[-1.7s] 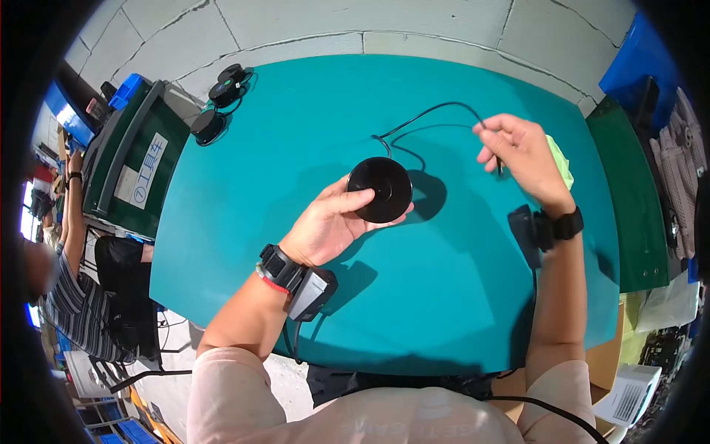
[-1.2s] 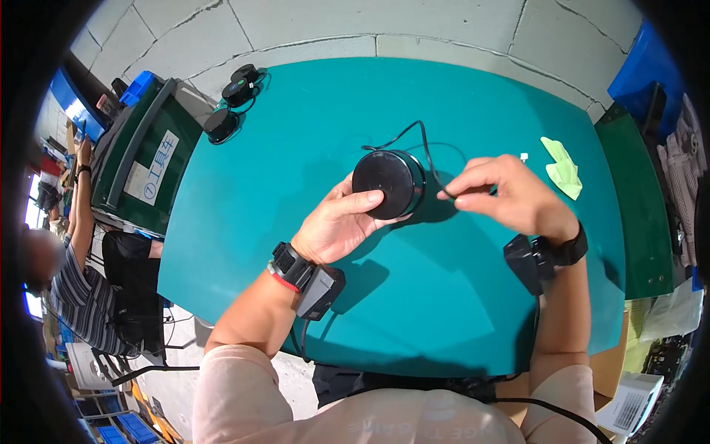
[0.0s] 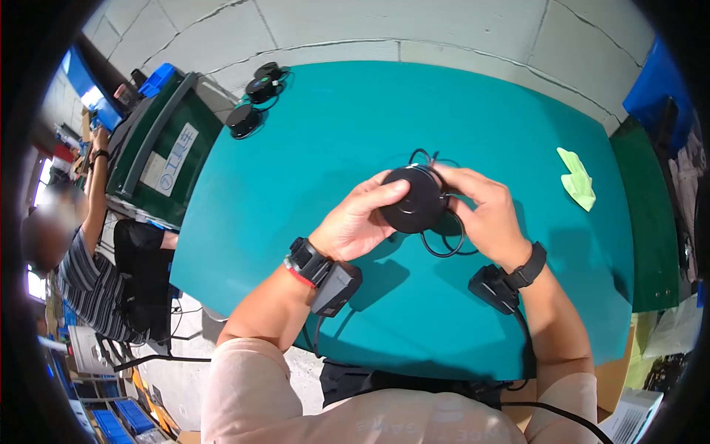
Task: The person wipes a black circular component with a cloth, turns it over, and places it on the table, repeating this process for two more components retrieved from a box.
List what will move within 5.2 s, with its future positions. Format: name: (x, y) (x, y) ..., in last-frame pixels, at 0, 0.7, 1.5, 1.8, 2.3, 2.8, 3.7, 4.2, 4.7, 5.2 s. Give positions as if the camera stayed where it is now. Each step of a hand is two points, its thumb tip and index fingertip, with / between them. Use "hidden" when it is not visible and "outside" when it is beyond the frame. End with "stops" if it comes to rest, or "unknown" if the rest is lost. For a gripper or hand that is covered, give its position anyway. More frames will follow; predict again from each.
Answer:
black round component with cable: (413, 199) (223, 165) (226, 148) stops
left hand: (398, 174)/(416, 175) (214, 155)/(203, 154) (241, 159)/(210, 148) (232, 143)/(198, 141) (402, 196)/(391, 182) (377, 175)/(380, 176) (363, 186)/(363, 173) (374, 193)/(373, 183) (383, 192)/(379, 180) (389, 195)/(396, 192)

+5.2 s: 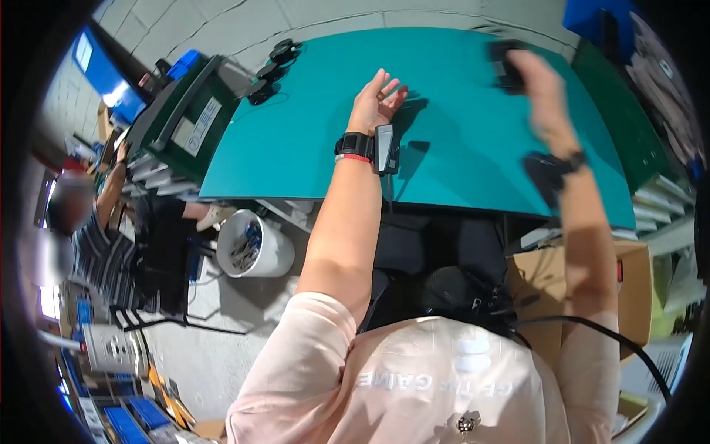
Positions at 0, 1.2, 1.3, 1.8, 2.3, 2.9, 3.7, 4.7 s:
black round component with blue logo: (508, 65) (385, 88) (388, 89) (419, 100) (419, 94) (422, 92) (367, 82) (378, 88)
left hand: (381, 73)/(387, 79) (384, 83)/(381, 80) (386, 86)/(381, 80) (395, 75)/(407, 82) (394, 81)/(404, 86) (416, 99)/(411, 86) (351, 84)/(366, 83) (365, 76)/(370, 80)
right hand: (521, 67)/(508, 53) (427, 100)/(423, 90) (434, 99)/(425, 93) (426, 92)/(424, 87) (443, 85)/(435, 88) (445, 85)/(439, 78) (477, 83)/(467, 79) (454, 108)/(453, 91)

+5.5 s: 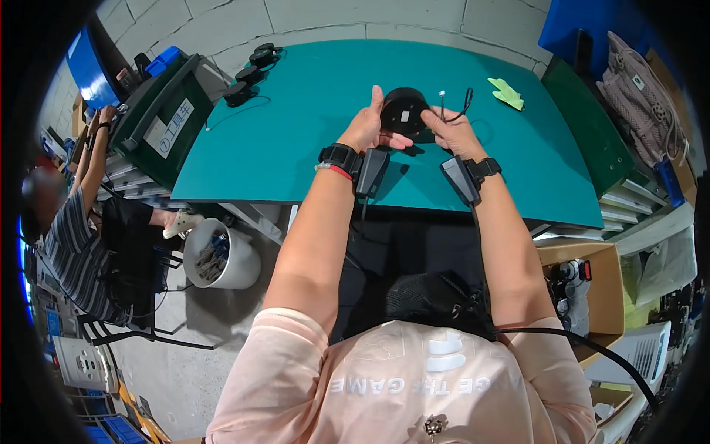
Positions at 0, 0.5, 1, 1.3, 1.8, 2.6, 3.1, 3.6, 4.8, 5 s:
black round component with blue logo: (404, 112) (418, 112) (422, 110) (418, 112) (415, 111) (397, 108) (366, 93) (380, 102) (406, 120) (413, 121)
left hand: (375, 84)/(402, 105) (400, 104)/(405, 112) (410, 125)/(411, 113) (409, 119)/(407, 104) (399, 105)/(402, 108) (386, 97)/(389, 98) (365, 91)/(366, 88) (382, 105)/(372, 88) (406, 114)/(402, 98) (411, 131)/(407, 108)
right hand: (422, 113)/(419, 113) (437, 102)/(428, 117) (441, 101)/(431, 116) (438, 103)/(432, 118) (430, 110)/(427, 117) (434, 111)/(428, 107) (458, 100)/(448, 94) (474, 101)/(464, 100) (438, 107)/(422, 105) (429, 116)/(425, 108)

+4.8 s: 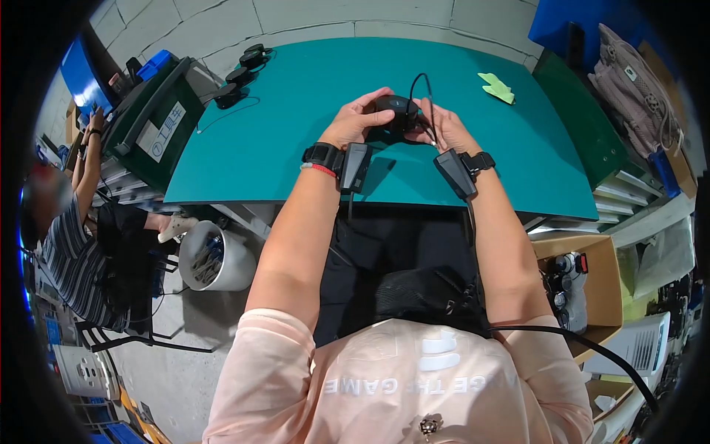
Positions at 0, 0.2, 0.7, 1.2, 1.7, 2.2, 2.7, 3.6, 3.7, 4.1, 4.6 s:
black round component with blue logo: (394, 115) (400, 116) (404, 108) (395, 104) (393, 109) (251, 107) (223, 120) (221, 112) (223, 113) hidden hidden
left hand: (393, 110)/(389, 94) (399, 127)/(394, 104) (380, 99)/(387, 94) (385, 104)/(384, 100) (388, 102)/(391, 93) (247, 101)/(252, 102) (218, 111)/(206, 119) (225, 123)/(213, 109) (231, 122)/(218, 112) (299, 77)/(301, 79) (448, 145)/(442, 141)
right hand: (426, 102)/(409, 100) (416, 111)/(413, 104) (420, 108)/(413, 97) (418, 107)/(416, 98) (416, 109)/(410, 106) (418, 109)/(410, 107) (419, 110)/(413, 109) (416, 114)/(408, 112) (419, 114)/(411, 111) (557, 166)/(551, 156) (570, 303)/(571, 306)

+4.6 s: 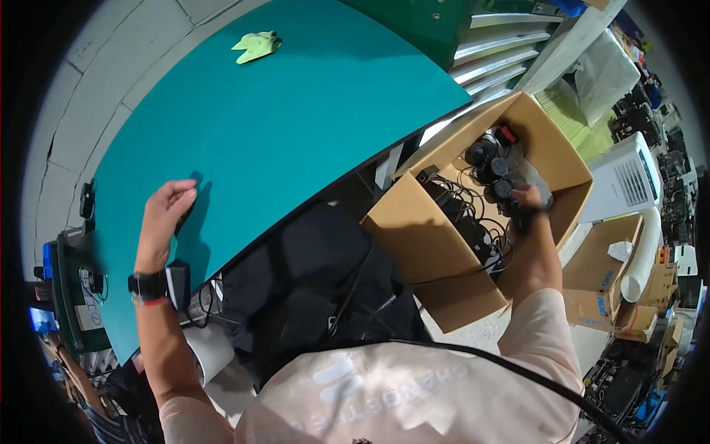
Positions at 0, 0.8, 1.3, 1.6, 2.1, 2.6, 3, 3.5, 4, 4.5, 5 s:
black round component with short cable: hidden hidden (534, 163) (498, 70) (118, 196) (136, 198) (134, 201) (137, 192) (137, 198) (137, 196) (117, 203)
left hand: (194, 194)/(195, 186) (192, 189)/(191, 187) (177, 190)/(183, 180) (143, 183)/(158, 165) (105, 200)/(123, 184) (128, 200)/(127, 188) (119, 198)/(128, 185) (115, 207)/(128, 186) (113, 200)/(141, 189) (112, 201)/(140, 186) (107, 206)/(117, 194)
right hand: (513, 192)/(518, 192) (486, 176)/(505, 158) (535, 168)/(532, 161) (516, 91)/(495, 53) (114, 204)/(109, 173) (133, 191)/(139, 174) (136, 188)/(146, 184) (144, 177)/(149, 187) (129, 180)/(148, 197) (133, 187)/(150, 194) (139, 193)/(141, 173)

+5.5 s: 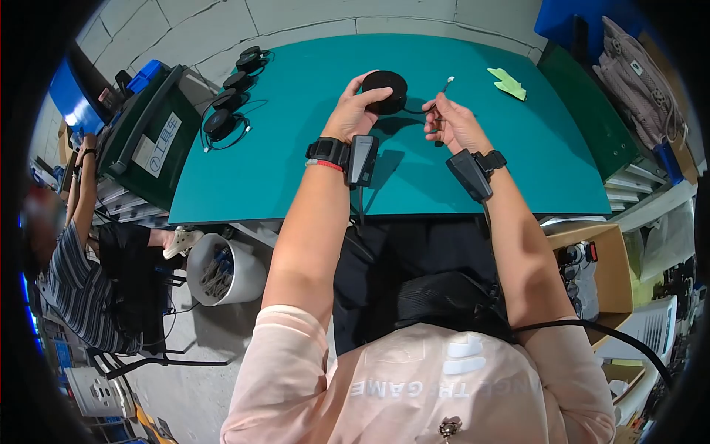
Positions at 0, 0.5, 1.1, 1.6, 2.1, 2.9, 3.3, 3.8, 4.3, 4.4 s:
black round component with short cable: (384, 92) (391, 91) (410, 105) (415, 97) (381, 88) (389, 97) (391, 94) (395, 91) (370, 88) (373, 88)
light green cloth: (508, 84) (508, 84) (508, 84) (508, 84) (508, 84) (430, 100) (395, 106) (430, 115) (406, 102) (430, 87)
left hand: (389, 90)/(377, 72) (395, 100)/(380, 75) (403, 97)/(401, 90) (399, 89)/(406, 91) (372, 80)/(380, 79) (401, 109)/(387, 88) (403, 102)/(391, 82) (409, 108)/(385, 82) (387, 86)/(380, 79) (383, 79)/(384, 78)
right hand: (441, 94)/(425, 108) (431, 99)/(419, 102) (422, 120)/(424, 95) (429, 107)/(430, 93) (463, 90)/(459, 90) (436, 88)/(432, 67) (402, 127)/(384, 84) (445, 109)/(421, 90) (423, 101)/(401, 87) (436, 90)/(419, 73)

